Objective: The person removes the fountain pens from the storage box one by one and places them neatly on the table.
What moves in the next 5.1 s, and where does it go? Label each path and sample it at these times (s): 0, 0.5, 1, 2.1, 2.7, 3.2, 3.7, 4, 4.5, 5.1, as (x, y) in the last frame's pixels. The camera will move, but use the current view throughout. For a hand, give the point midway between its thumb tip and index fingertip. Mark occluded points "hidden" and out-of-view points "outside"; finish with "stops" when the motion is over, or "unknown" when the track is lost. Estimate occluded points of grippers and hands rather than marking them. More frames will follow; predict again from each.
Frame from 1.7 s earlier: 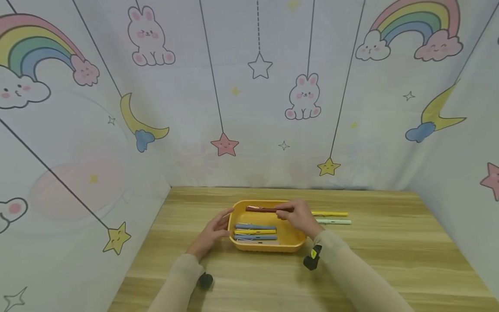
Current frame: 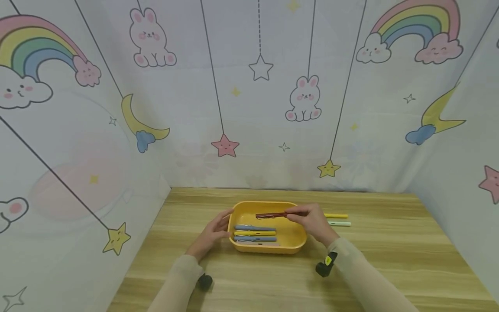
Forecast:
dark red fountain pen: (278, 215) (290, 212) (303, 211) (330, 218) (330, 227) (331, 231) stops
right hand: (281, 212) (293, 211) (306, 210) (334, 219) (332, 226) (332, 228) stops

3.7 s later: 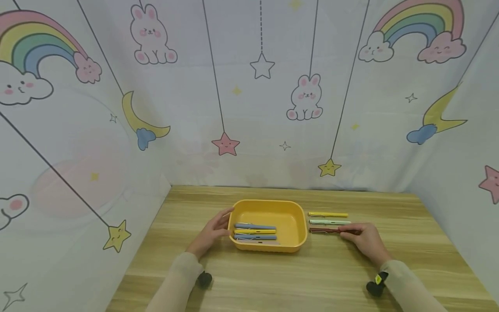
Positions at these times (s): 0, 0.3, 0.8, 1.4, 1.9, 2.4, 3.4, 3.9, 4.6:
right hand: (332, 229) (332, 230) (332, 231) (333, 229) (333, 229) (334, 225) (310, 209) (290, 205) (271, 207)

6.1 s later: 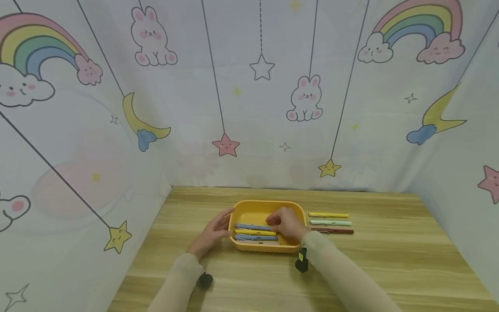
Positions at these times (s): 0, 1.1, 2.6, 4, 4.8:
blue fountain pen: (256, 227) (257, 226) (259, 215) (282, 212) (301, 215)
right hand: (264, 224) (265, 226) (268, 214) (290, 212) (308, 213)

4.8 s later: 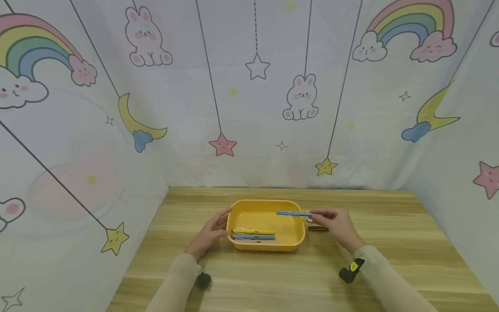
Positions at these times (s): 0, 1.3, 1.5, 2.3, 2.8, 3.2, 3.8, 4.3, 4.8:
blue fountain pen: (298, 213) (328, 225) (329, 230) (328, 237) stops
right hand: (305, 212) (337, 226) (338, 228) (337, 233) stops

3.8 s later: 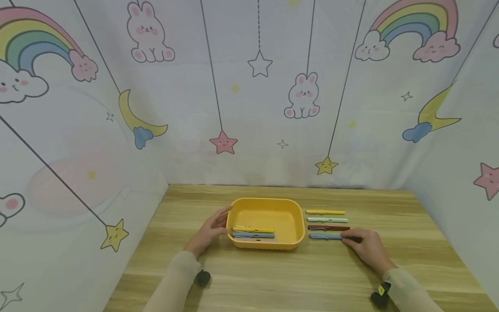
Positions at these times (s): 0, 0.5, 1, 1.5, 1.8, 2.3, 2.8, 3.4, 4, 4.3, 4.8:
right hand: (336, 236) (335, 236) (335, 235) (330, 223) (320, 214) (295, 206) (273, 206) (260, 210) (256, 217) (255, 222) (257, 226)

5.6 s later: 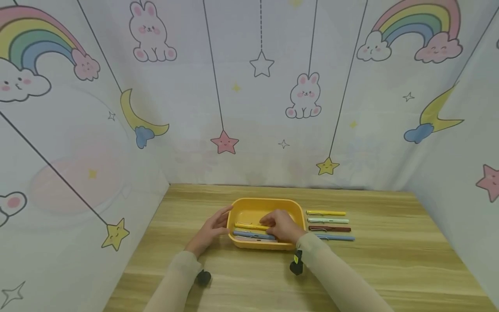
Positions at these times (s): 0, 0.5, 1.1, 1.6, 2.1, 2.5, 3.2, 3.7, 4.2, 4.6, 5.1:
yellow fountain pen: (256, 227) (257, 225) (256, 221) (257, 215) (258, 214) (258, 212) (266, 215) (273, 215) (284, 213) (297, 213) (312, 215)
right hand: (258, 225) (258, 224) (258, 220) (259, 216) (261, 214) (260, 212) (269, 213) (277, 213) (289, 211) (300, 211) (315, 215)

